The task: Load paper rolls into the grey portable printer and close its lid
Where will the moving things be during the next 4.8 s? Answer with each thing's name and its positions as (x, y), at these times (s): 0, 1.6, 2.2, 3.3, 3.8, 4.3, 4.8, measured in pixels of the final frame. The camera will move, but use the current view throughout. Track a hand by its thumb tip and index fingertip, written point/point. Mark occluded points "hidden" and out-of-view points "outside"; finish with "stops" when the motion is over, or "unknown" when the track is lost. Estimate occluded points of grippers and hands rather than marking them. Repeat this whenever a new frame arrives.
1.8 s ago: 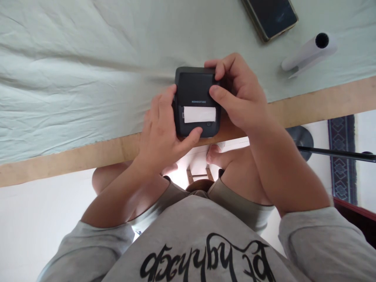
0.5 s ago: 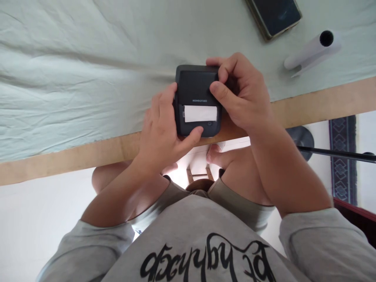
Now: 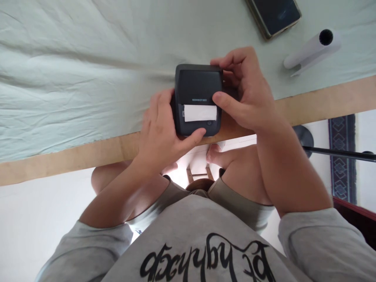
white paper roll with narrow core: hidden hidden (201, 96) hidden (264, 59) (247, 64) (247, 64)
white paper roll with wide black core: (311, 51) (311, 51) (311, 51) (311, 51) (311, 51) (315, 45) (317, 40)
left hand: (201, 129)/(184, 93) (193, 127)/(184, 93) (190, 124)/(183, 92) (179, 120)/(181, 92) (182, 119)/(180, 91) (181, 119)/(178, 91) (183, 116)/(179, 89)

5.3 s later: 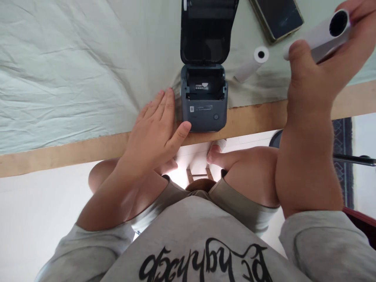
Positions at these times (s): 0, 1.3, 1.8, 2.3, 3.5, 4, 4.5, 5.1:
white paper roll with wide black core: (322, 38) (193, 107) (191, 107) (227, 63) (203, 82) (206, 95) (206, 95) hidden
left hand: (191, 124)/(180, 92) (187, 117)/(201, 94) (190, 127)/(196, 70) (192, 104)/(193, 72) (201, 113)/(193, 69) (197, 109)/(193, 71) (195, 111)/(184, 61) (204, 123)/(212, 79)
right hand: (294, 54)/(326, 24) (207, 103)/(210, 116) (203, 107)/(208, 122) (223, 91)/(229, 89) (212, 87)/(210, 90) (223, 89)/(216, 63) unknown

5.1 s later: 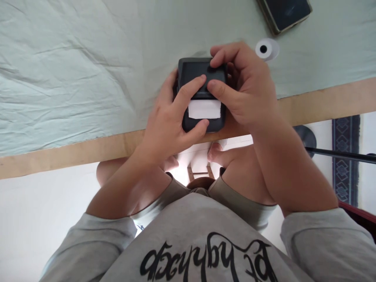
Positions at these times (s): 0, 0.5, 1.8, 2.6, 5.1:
left hand: (203, 125)/(211, 77) (205, 123)/(211, 79) (209, 140)/(190, 82) (204, 132)/(188, 83) (204, 137)/(191, 83)

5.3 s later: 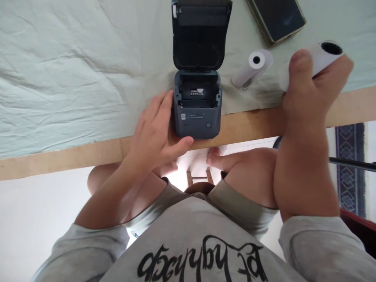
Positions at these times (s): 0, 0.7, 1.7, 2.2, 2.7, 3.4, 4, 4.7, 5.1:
grey portable printer: (197, 103) (198, 103) (198, 102) (197, 102) (198, 102) (198, 102) (208, 98) stops
white paper roll with narrow core: (250, 68) (250, 68) (245, 79) (244, 80) (246, 79) (243, 85) (201, 141) (181, 134) (174, 133)
white paper roll with wide black core: (319, 60) (291, 58) stops
left hand: (196, 142)/(185, 92) (197, 142)/(186, 93) (199, 145)/(183, 92) (200, 144)/(183, 92) (199, 145)/(184, 92) (200, 146)/(182, 94) (229, 162)/(224, 109) (196, 174)/(183, 106) (193, 172)/(171, 104)
right hand: (296, 52)/(299, 76) (282, 75)/(307, 32) (236, 91)/(247, 50) (233, 92)/(242, 71) (224, 95)/(245, 64) (226, 97)/(240, 80) (188, 155)/(195, 135) (204, 147)/(214, 149) (198, 148)/(205, 156)

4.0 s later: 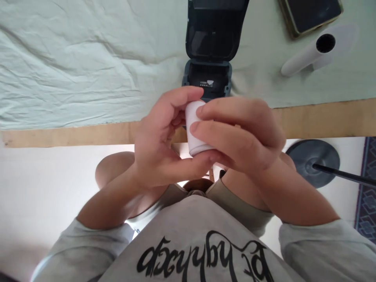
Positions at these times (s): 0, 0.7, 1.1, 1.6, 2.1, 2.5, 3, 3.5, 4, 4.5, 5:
grey portable printer: (207, 80) (207, 80) (207, 80) (207, 80) (207, 80) (207, 80) (207, 80) (197, 92) (195, 91) (195, 91) (191, 91)
white paper roll with narrow core: (199, 128) (178, 116) (173, 114) (184, 120) (210, 122) (204, 112) (214, 90) (212, 63) (207, 63) (203, 66) (202, 83)
left hand: (223, 151)/(223, 94) (187, 156)/(180, 86) (181, 149)/(169, 82) (186, 157)/(199, 91) unknown
right hand: (185, 141)/(196, 123) (199, 133)/(211, 137) (194, 134)/(200, 143) (196, 147)/(191, 143) (201, 135)/(200, 126) (204, 124)/(201, 113) (207, 113)/(215, 104) (209, 78)/(214, 71) (206, 75)/(205, 71) (201, 74)/(207, 73) (200, 89)/(212, 85)

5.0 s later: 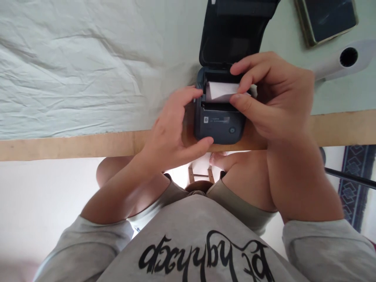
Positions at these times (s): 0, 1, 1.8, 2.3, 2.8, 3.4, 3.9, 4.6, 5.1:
white paper roll with narrow core: (223, 92) (222, 108) hidden hidden hidden hidden hidden hidden hidden
left hand: (212, 143)/(209, 94) (210, 129)/(204, 83) (212, 127)/(218, 93) (213, 127)/(217, 96) (217, 143)/(209, 81) (217, 152)/(208, 91) (223, 148)/(209, 91) (222, 149)/(209, 88) (221, 151)/(210, 92)
right hand: (226, 101)/(238, 97) (257, 77)/(287, 12) (230, 95)/(234, 71) (228, 97)/(224, 86) (238, 97)/(236, 70) (247, 104)/(248, 62) (246, 102)/(248, 65) (246, 103)/(247, 66) (243, 103)/(246, 65)

